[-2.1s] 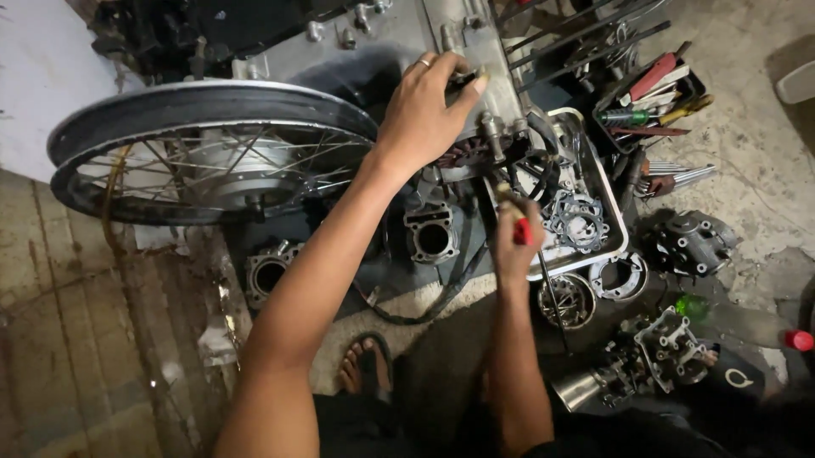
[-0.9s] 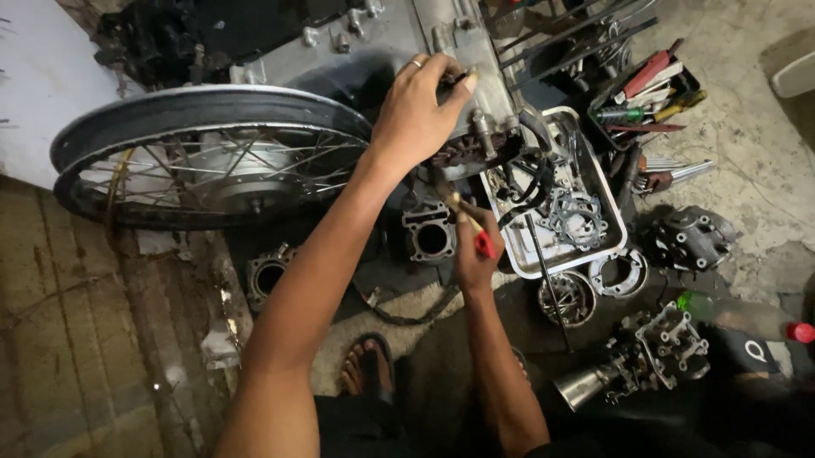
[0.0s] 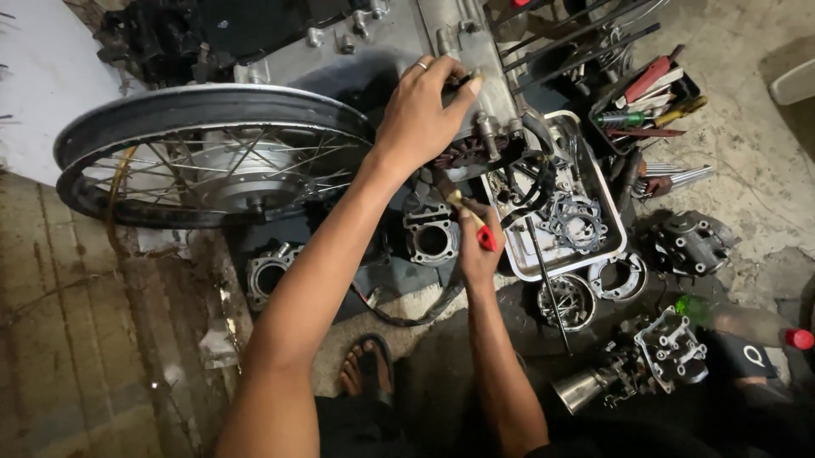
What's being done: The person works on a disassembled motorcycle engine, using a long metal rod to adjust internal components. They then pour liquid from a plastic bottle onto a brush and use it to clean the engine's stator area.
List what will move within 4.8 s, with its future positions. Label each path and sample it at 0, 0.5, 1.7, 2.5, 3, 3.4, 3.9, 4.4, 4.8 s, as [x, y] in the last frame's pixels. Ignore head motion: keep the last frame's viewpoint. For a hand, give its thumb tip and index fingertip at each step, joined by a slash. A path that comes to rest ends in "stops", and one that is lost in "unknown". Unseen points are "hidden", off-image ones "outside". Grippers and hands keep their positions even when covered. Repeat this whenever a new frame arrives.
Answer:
wooden paintbrush with red-tipped handle: [461, 207] [515, 196] [487, 198] [507, 200] [494, 201] [516, 190] [520, 191] [478, 201] [464, 208]
right hand: [468, 214]/[466, 204] [511, 203]/[519, 193] [481, 205]/[484, 194] [499, 205]/[503, 195] [488, 209]/[490, 201] [509, 194]/[517, 181] [512, 192]/[518, 178] [474, 207]/[474, 193] [457, 219]/[460, 197]

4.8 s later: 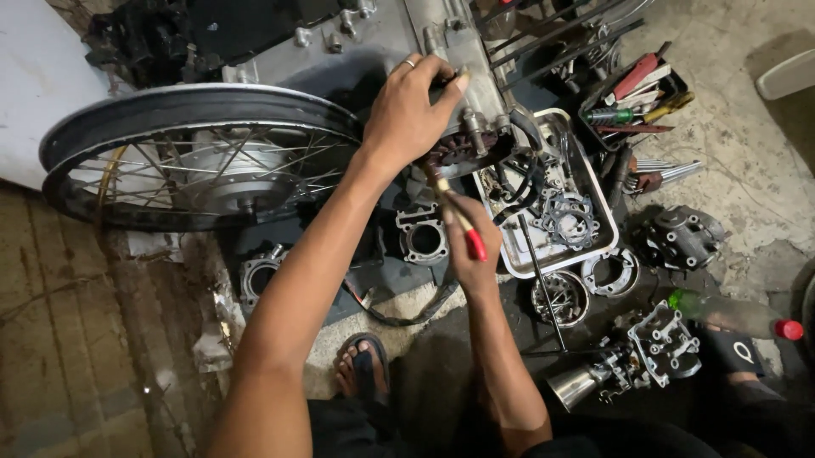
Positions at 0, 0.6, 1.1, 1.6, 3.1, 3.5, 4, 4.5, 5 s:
wooden paintbrush with red-tipped handle: [452, 205] [450, 204] [516, 186] [522, 184] [486, 199] [470, 200] [481, 199] [462, 207] [580, 161]
left hand: [461, 82]/[446, 80] [460, 82]/[444, 81] [459, 83]/[442, 82] [460, 82]/[443, 82] [462, 81]/[444, 80] [461, 82]/[444, 83] [457, 84]/[441, 83] [456, 81]/[445, 84] [440, 65]/[435, 76]
right hand: [446, 216]/[448, 194] [446, 211]/[446, 199] [507, 196]/[512, 181] [516, 197]/[519, 180] [477, 204]/[485, 187] [469, 209]/[472, 193] [473, 209]/[480, 189] [469, 213]/[468, 199] [597, 155]/[592, 162]

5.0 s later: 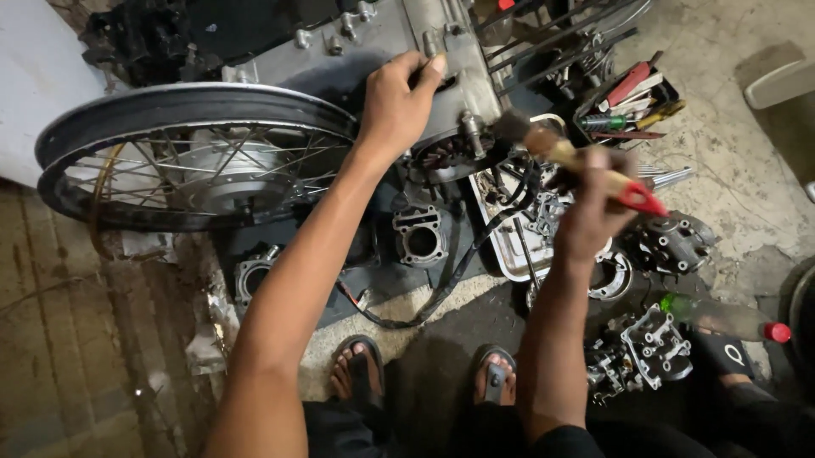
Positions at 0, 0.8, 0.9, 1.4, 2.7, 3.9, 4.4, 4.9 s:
wooden paintbrush with red-tipped handle: [577, 160] [549, 191] [549, 194] [532, 191] [533, 181] [533, 180] [498, 192] [494, 189]
right hand: [593, 155]/[588, 162] [563, 190]/[561, 191] [559, 197]/[557, 199] [546, 193]/[541, 193] [541, 177]/[541, 180] [543, 171]/[541, 185] [502, 196]/[504, 200] [490, 187]/[495, 191]

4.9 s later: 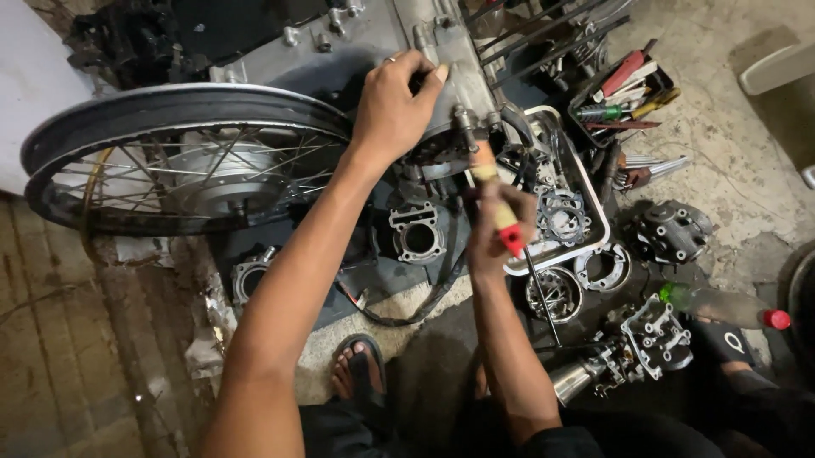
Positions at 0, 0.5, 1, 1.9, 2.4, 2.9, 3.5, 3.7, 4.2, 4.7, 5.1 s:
wooden paintbrush with red-tipped handle: [492, 188] [479, 193] [454, 198] [482, 202] [502, 201] [495, 205] [455, 214] [491, 199] [475, 203] [461, 216] [458, 206]
right hand: [487, 187]/[492, 190] [467, 185]/[477, 183] [443, 194]/[453, 186] [485, 198]/[490, 197] [502, 202]/[508, 201] [494, 208]/[499, 205] [449, 211]/[454, 206] [483, 195]/[490, 197] [467, 200]/[472, 202] [454, 214]/[458, 216] [457, 207]/[459, 209]

